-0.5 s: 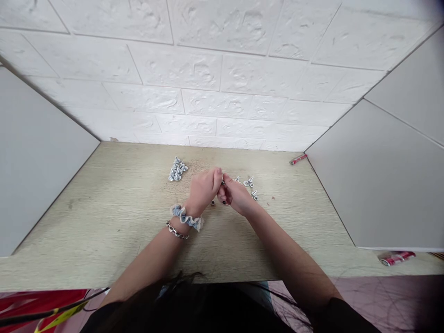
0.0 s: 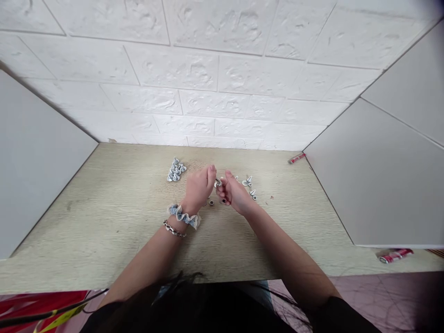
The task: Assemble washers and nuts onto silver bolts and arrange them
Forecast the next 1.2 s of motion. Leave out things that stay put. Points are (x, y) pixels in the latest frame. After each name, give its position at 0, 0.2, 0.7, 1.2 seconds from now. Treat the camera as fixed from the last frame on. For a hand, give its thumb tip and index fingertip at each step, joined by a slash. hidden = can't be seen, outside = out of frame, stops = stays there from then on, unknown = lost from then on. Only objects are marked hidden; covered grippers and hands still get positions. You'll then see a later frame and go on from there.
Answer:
left hand: (213, 167)/(213, 179) (217, 169)/(216, 182) (216, 166)/(216, 175) (230, 179)/(230, 177)
right hand: (224, 169)/(221, 188) (221, 170)/(221, 191) (221, 175)/(219, 183) (226, 174)/(226, 177)

